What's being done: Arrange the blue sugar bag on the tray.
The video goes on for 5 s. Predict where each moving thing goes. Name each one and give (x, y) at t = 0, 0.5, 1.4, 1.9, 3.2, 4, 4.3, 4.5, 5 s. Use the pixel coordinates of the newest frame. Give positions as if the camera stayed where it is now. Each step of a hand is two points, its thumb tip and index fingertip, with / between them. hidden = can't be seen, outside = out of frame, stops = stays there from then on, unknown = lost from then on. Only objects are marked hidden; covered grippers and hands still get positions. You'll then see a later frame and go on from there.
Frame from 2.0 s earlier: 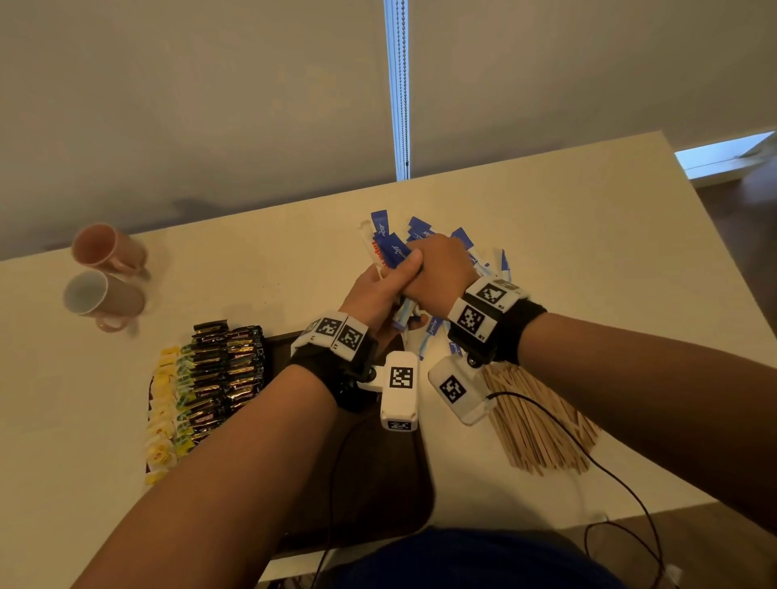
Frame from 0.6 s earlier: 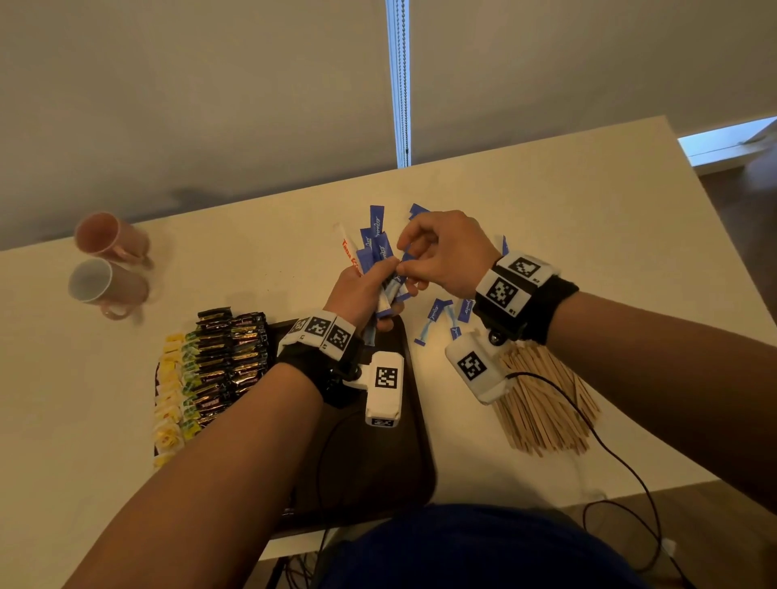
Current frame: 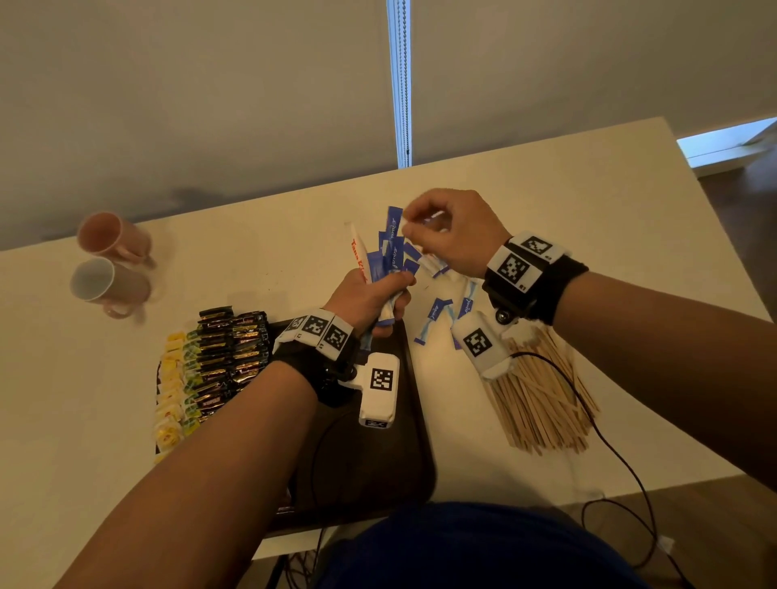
bunch of blue sugar sachets: (390, 255) (396, 268) (338, 287) (294, 303) (283, 312) (278, 328) (257, 330) (253, 330) (215, 328)
white sachet with red lettering: (359, 253) (368, 257) (405, 237) (376, 309) (374, 337) (360, 340) stops
blue sugar sachet: hidden hidden hidden hidden hidden (302, 328) (287, 321) (282, 310) (297, 364)
left hand: (411, 273)/(410, 284) (426, 283)/(413, 293) (364, 299)/(356, 306) (322, 313)/(314, 325) (310, 321)/(302, 330) (307, 335)/(300, 347) (285, 329)/(288, 346) (280, 336)/(279, 350) (244, 331)/(240, 355)
right hand: (403, 226)/(402, 215) (397, 227)/(380, 233) (406, 218)/(394, 223) (364, 299)/(358, 309) (378, 359)/(373, 329) (306, 319)/(308, 321) (286, 327)/(290, 331) (284, 302)/(285, 306) (295, 360)/(298, 353)

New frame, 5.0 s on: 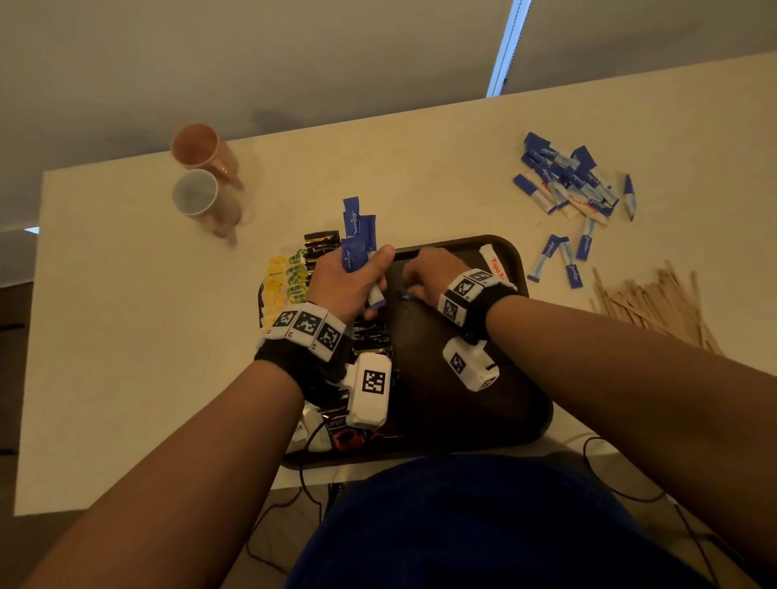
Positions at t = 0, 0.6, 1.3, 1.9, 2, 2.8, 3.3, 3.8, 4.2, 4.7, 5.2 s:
bunch of blue sugar sachets: (357, 242) (343, 240) (351, 243) (388, 264) (388, 262) (375, 248) (376, 243) (375, 243) (375, 245) (356, 246) (360, 250)
blue sugar sachet: (407, 295) (400, 273) (407, 265) (419, 265) (419, 265) (419, 265) (419, 265) (419, 265) (418, 266) (399, 279) (413, 267)
blue sugar sachet: hidden hidden hidden (406, 250) (415, 249) (450, 248) (454, 283) (444, 261) hidden hidden hidden
left hand: (388, 246)/(379, 272) (372, 242)/(366, 266) (380, 244)/(375, 265) (418, 273)/(415, 281) (417, 269)/(415, 279) (398, 254)/(397, 273) (396, 248)/(395, 263) (396, 248)/(395, 262) (397, 252)/(396, 265) (379, 253)/(380, 266) (384, 256)/(383, 269)
right hand: (407, 290)/(406, 285) (411, 269)/(406, 269) (422, 260)/(421, 262) (407, 244)/(404, 251) (415, 243)/(413, 252) (443, 235)/(446, 238) (452, 290)/(463, 279) (458, 256)/(455, 255) (432, 251)/(436, 249) (409, 270)/(407, 265) (396, 234)/(402, 251)

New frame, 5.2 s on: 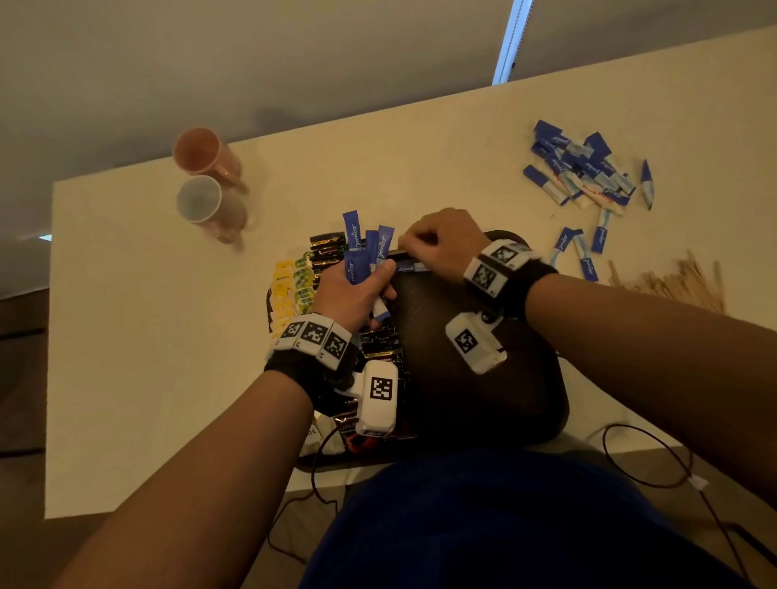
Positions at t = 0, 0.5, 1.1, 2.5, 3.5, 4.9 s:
bunch of blue sugar sachets: (364, 254) (389, 260) (362, 256) (359, 257) (362, 242) (356, 250)
blue sugar sachet: hidden (409, 248) (428, 248) (452, 262) hidden (465, 265)
blue sugar sachet: hidden hidden (402, 252) (397, 253) (400, 283) (407, 279)
left hand: (389, 259)/(388, 272) (417, 268)/(421, 275) (395, 262)/(397, 274) (388, 263)/(389, 275) (397, 245)/(390, 278) (385, 259)/(381, 273)
right hand: (401, 235)/(407, 252) (406, 249)/(415, 264) (428, 229)/(433, 245) (461, 260)/(466, 255) (400, 264)/(415, 263) (419, 281)/(420, 278)

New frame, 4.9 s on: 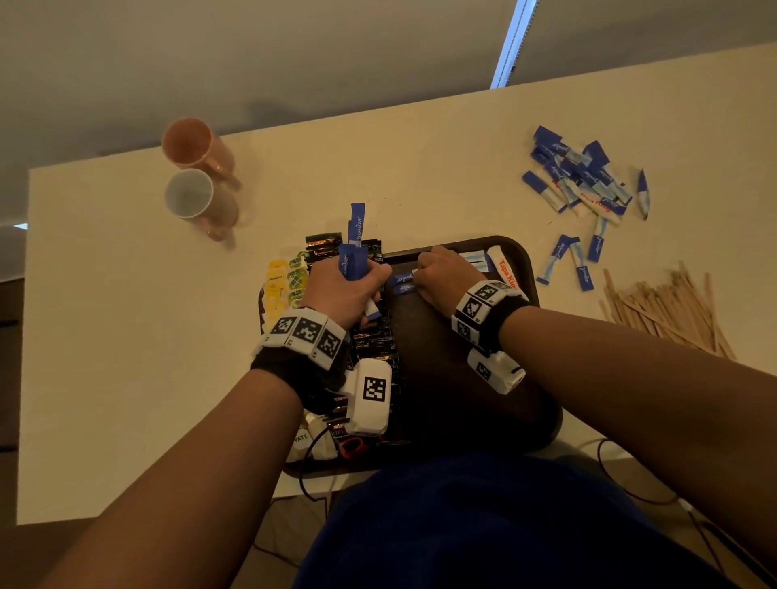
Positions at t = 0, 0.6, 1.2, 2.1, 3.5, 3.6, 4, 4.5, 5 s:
bunch of blue sugar sachets: (354, 253) (362, 259) (372, 273) (353, 265) (356, 261) (356, 261) (355, 261) (352, 260) (351, 252)
blue sugar sachet: (404, 283) (421, 285) stops
blue sugar sachet: hidden hidden (452, 261) (438, 321) (435, 313) stops
blue sugar sachet: hidden hidden (420, 242) (389, 271) (399, 259) (432, 266) (456, 297) (455, 283) hidden
left hand: (384, 263)/(380, 277) (392, 270)/(386, 283) (405, 268)/(406, 283) (388, 272)/(380, 276) (398, 264)/(393, 265) (399, 264)/(395, 267) (396, 263)/(393, 268) (394, 255)/(386, 271) (382, 236)/(381, 268)
right hand: (416, 285)/(417, 281) (393, 239)/(403, 253) (426, 224)/(436, 245) (435, 305)/(433, 300) (411, 268)/(408, 257) (440, 270)/(435, 262) (462, 296)/(464, 287) (464, 284)/(465, 276) (402, 266)/(408, 262)

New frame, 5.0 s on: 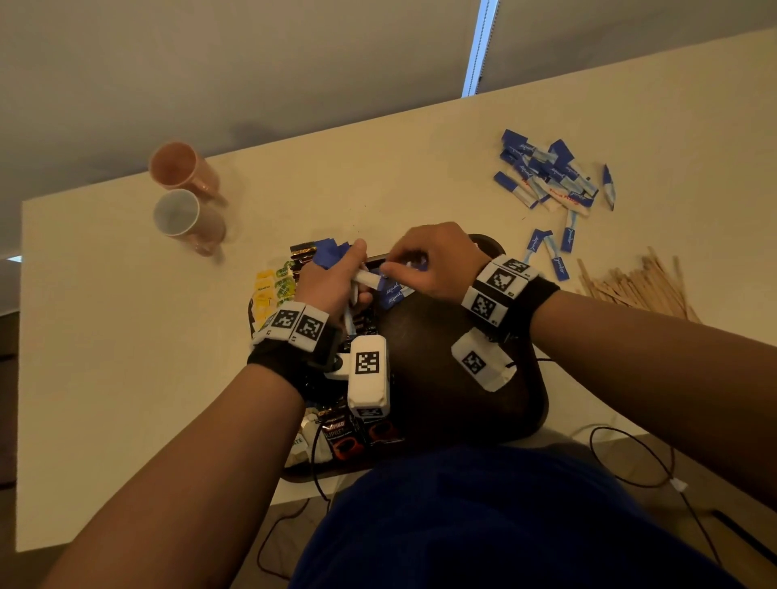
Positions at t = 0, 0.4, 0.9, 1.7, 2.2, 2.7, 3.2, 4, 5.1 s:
bunch of blue sugar sachets: (333, 255) (340, 257) (337, 255) (324, 254) (321, 255) (319, 244) (309, 250) (327, 253) (359, 258)
blue sugar sachet: (370, 279) (371, 275) (400, 266) (426, 302) (395, 297) (399, 295) stops
blue sugar sachet: hidden hidden hidden hidden hidden (356, 300) (411, 305) (440, 289) (440, 288)
left hand: (361, 238)/(362, 268) (364, 244)/(374, 263) (377, 256)/(373, 263) (365, 252)/(355, 262) (357, 251)/(354, 261) (331, 229)/(346, 245) (322, 236)/(338, 247) (340, 240)/(354, 251) (374, 258)/(391, 265)
right hand: (382, 265)/(388, 262) (375, 274)/(372, 263) (415, 249)/(407, 261) (432, 296)/(432, 294) (406, 290)/(406, 287) (357, 295)/(374, 297) (422, 308)/(423, 299) (449, 283)/(450, 279) (387, 238)/(391, 237)

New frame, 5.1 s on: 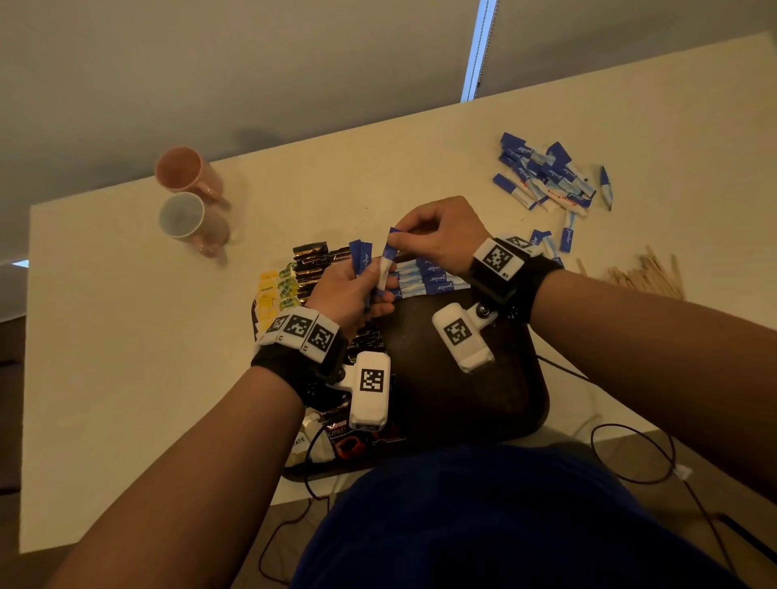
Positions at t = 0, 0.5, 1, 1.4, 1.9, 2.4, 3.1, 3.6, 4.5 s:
bunch of blue sugar sachets: (361, 257) (342, 250) (341, 256) (341, 254) (345, 261) (374, 262) (366, 269) (382, 276) (376, 267)
blue sugar sachet: (387, 257) (411, 289) (428, 313) (405, 307) (394, 304) (401, 303) (413, 301) (413, 301) hidden
blue sugar sachet: hidden hidden hidden hidden hidden (386, 267) (453, 317) (439, 298) hidden
left hand: (376, 257)/(392, 264) (357, 251)/(376, 259) (354, 258)/(372, 266) (350, 270)/(369, 263) (353, 266)/(370, 262) (388, 273)/(404, 277) (381, 278)/(397, 284) (380, 282)/(407, 287) (394, 279)/(387, 276)
right hand: (389, 237)/(393, 237) (431, 295)/(434, 294) (435, 317)/(432, 314) (413, 306)/(415, 304) (406, 302)/(410, 301) (385, 258)/(388, 261) (457, 316)/(459, 308) (448, 292)/(448, 289) (392, 292)/(389, 279)

